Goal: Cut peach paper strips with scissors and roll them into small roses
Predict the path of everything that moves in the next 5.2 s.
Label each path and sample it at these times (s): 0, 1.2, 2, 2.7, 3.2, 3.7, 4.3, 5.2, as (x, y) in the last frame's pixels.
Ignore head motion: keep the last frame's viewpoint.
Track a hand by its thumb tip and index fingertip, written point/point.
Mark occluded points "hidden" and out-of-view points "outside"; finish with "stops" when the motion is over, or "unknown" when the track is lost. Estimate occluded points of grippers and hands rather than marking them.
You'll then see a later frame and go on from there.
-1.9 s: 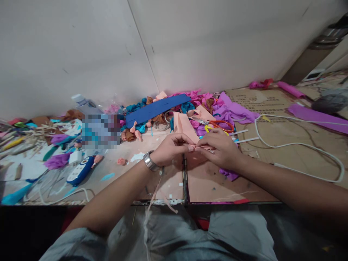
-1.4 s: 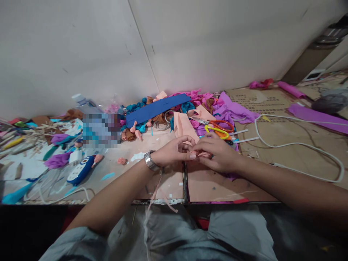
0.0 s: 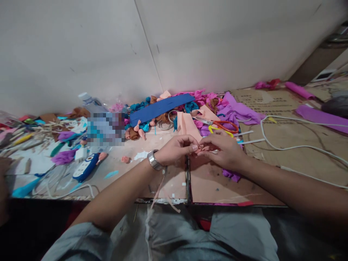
left hand: (201, 147)/(197, 147) (201, 146)/(200, 145) (200, 145)/(194, 143) (196, 139)/(195, 139) (200, 145)/(201, 144) (200, 146)/(198, 144) (201, 150)/(198, 140) (198, 143)/(197, 141)
right hand: (198, 153)/(199, 147) (200, 147)/(198, 143) (200, 149)/(198, 144) (200, 147)/(200, 145) (201, 148)/(203, 148) (202, 147)/(201, 147) (202, 150)/(198, 146) (204, 145)/(200, 145)

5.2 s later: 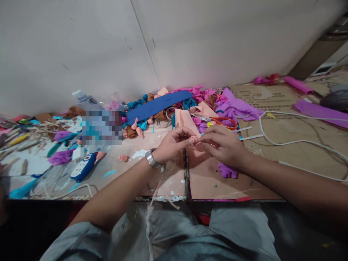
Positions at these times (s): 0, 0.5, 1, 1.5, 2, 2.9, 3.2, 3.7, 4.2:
left hand: (197, 140)/(196, 138) (199, 147)/(197, 135) (197, 142)/(195, 140) (201, 149)/(200, 139) (197, 148)/(195, 140) (197, 142)/(194, 139) (197, 145)/(196, 142) (198, 143)/(197, 141) (197, 140)/(197, 143)
right hand: (203, 142)/(199, 142) (199, 149)/(191, 143) (199, 147)/(196, 141) (199, 149)/(195, 143) (199, 150)/(198, 148) (200, 146)/(196, 141) (199, 148)/(196, 143) (199, 148)/(195, 141) (200, 143)/(198, 141)

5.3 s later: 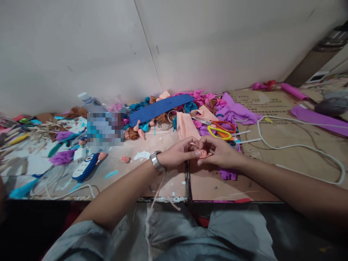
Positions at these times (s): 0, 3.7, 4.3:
long peach paper strip: (186, 125) (192, 131) (172, 194)
left hand: (205, 154)/(200, 150) (167, 222)/(168, 207) (186, 205)/(182, 194)
right hand: (197, 164)/(200, 153) (200, 136)/(197, 135) (204, 189)/(196, 177)

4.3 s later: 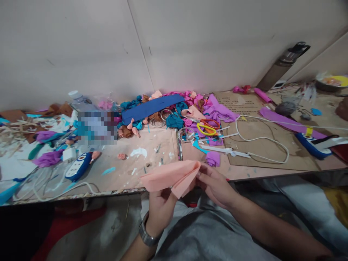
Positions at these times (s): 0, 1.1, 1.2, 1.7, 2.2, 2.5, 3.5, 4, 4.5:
long peach paper strip: (173, 176) (172, 167) (173, 166) (176, 164) (187, 171) (188, 177) (170, 158) (168, 165) (168, 163)
left hand: (182, 187)/(178, 180) (168, 170)/(169, 171) (171, 171)/(173, 170) (193, 181)/(194, 174) (194, 189)/(194, 183) (187, 187)/(187, 186) (116, 162)/(113, 160) (110, 162)/(106, 159) unknown

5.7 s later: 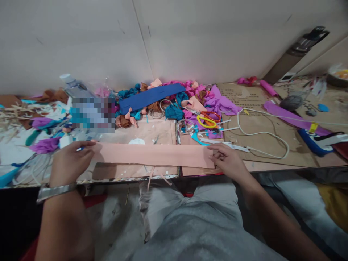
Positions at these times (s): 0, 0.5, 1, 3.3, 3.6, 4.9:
long peach paper strip: (154, 154) (153, 155) (157, 154) (163, 151) (167, 154) (196, 191)
left hand: (94, 150)/(94, 146) (99, 152)/(100, 149) (95, 156)/(98, 150) (98, 154)/(99, 160) (105, 154)/(105, 153) (190, 210)/(194, 178)
right hand: (210, 155)/(206, 149) (211, 156)/(199, 152) (223, 150)/(212, 145) (225, 147)/(226, 147) (224, 147)/(225, 145) (220, 209)/(211, 211)

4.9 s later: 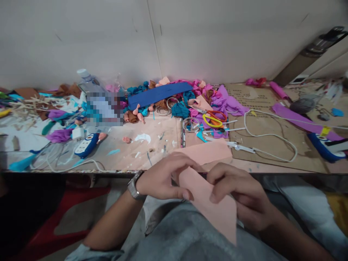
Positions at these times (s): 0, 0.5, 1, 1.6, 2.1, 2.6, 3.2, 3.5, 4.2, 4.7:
long peach paper strip: (200, 185) (223, 169) (165, 156) (164, 154) (161, 155) stops
left hand: (194, 201)/(198, 172) (148, 172)/(148, 163) (107, 142)/(103, 141) (204, 175)/(203, 157) (210, 177)/(206, 158) (214, 174)/(210, 156) (215, 173)/(209, 152) stops
right hand: (224, 201)/(215, 202) (308, 168)/(291, 160) (222, 156)/(218, 153) (220, 153)/(213, 149) (213, 153)/(211, 148) (212, 151)/(211, 146) (209, 149)/(208, 146) (210, 150)/(207, 150) (212, 152)/(209, 151) (212, 153)/(207, 152)

